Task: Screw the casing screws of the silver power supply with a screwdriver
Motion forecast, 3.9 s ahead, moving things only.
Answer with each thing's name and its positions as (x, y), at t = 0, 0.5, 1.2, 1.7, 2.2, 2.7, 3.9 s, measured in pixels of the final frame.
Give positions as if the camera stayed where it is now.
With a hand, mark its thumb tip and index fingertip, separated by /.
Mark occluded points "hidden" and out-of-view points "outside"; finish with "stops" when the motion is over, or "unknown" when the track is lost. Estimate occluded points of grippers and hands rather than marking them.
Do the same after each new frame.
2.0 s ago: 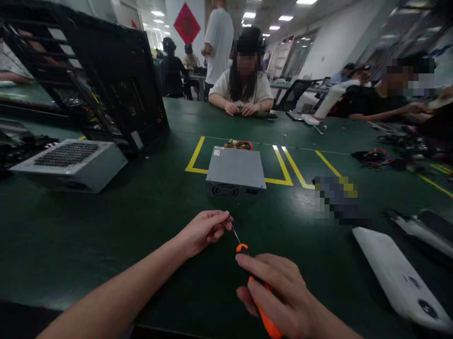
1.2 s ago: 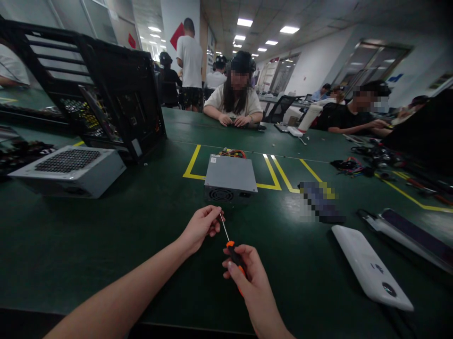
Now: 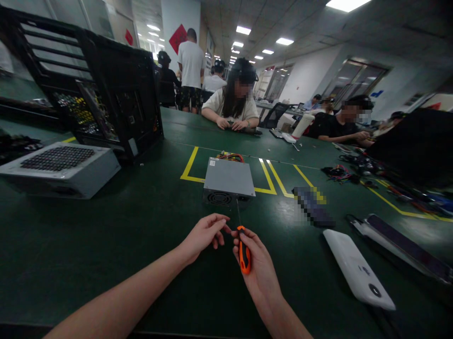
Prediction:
left hand: (227, 220)/(230, 220) (224, 214)/(229, 210) (227, 204)/(236, 190) stops
right hand: (241, 233)/(243, 230) (240, 233)/(242, 234) (244, 228)/(233, 230) (243, 225)/(230, 227) (243, 226)/(231, 228) (244, 226)/(233, 227) (240, 228)/(236, 231)

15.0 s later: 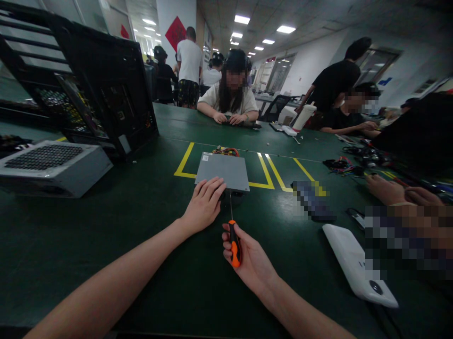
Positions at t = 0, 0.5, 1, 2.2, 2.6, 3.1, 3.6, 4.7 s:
left hand: (219, 201)/(227, 186) (223, 196)/(226, 187) (225, 194)/(225, 187) unknown
right hand: (233, 225)/(226, 227) (233, 226)/(230, 229) (235, 225)/(230, 228) (235, 224)/(229, 228) (236, 224)/(228, 227) (236, 223)/(226, 226) (236, 224)/(231, 227) (239, 224)/(231, 235)

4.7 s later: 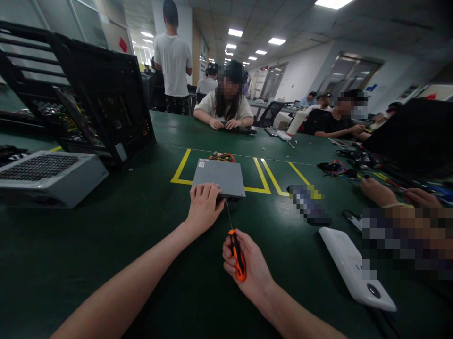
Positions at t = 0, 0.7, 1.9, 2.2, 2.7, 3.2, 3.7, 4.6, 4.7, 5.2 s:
orange and black screwdriver: (236, 247) (252, 234) (234, 243) (235, 245) (234, 248) (235, 249) (234, 250) (235, 253) (235, 254) (230, 256)
left hand: (221, 199)/(221, 193) (221, 216)/(227, 212) (220, 215)/(224, 215) (219, 214)/(225, 210) (220, 199)/(221, 188) (219, 199)/(220, 188) (220, 198)/(221, 188) (229, 214)/(231, 210) (227, 210)/(230, 209) (222, 202)/(226, 206)
right hand: (235, 230)/(227, 241) (252, 217)/(246, 229) (232, 232)/(229, 238) (233, 232)/(228, 239) (234, 234)/(227, 245) (234, 234)/(227, 245) (233, 234)/(227, 245) (232, 234)/(228, 245) (232, 234)/(228, 246) (228, 235)/(220, 248)

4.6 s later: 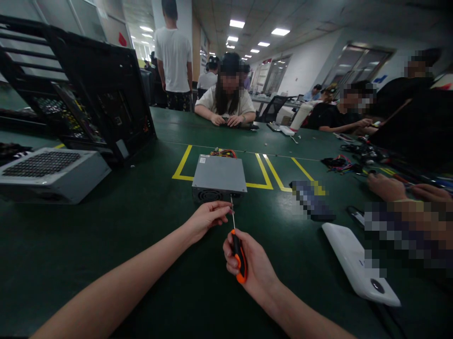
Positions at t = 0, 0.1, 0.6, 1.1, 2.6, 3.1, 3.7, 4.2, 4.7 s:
orange and black screwdriver: (237, 248) (237, 248) (232, 250) (238, 247) (243, 240) (243, 239) (246, 240) (258, 230) (258, 215)
left hand: (230, 209)/(233, 206) (229, 205)/(232, 205) (223, 198)/(227, 201) (222, 198)/(229, 201) (225, 208)/(230, 205) (228, 210)/(232, 209) (230, 219)/(238, 217) (227, 212)/(241, 203) (230, 211)/(244, 200)
right hand: (234, 229)/(230, 240) (234, 229)/(230, 240) (230, 230)/(222, 243) (239, 227)/(230, 235) (246, 222)/(236, 224) (239, 222)/(239, 229) (243, 228)/(246, 225) (254, 231)/(252, 223) (259, 222)/(251, 210)

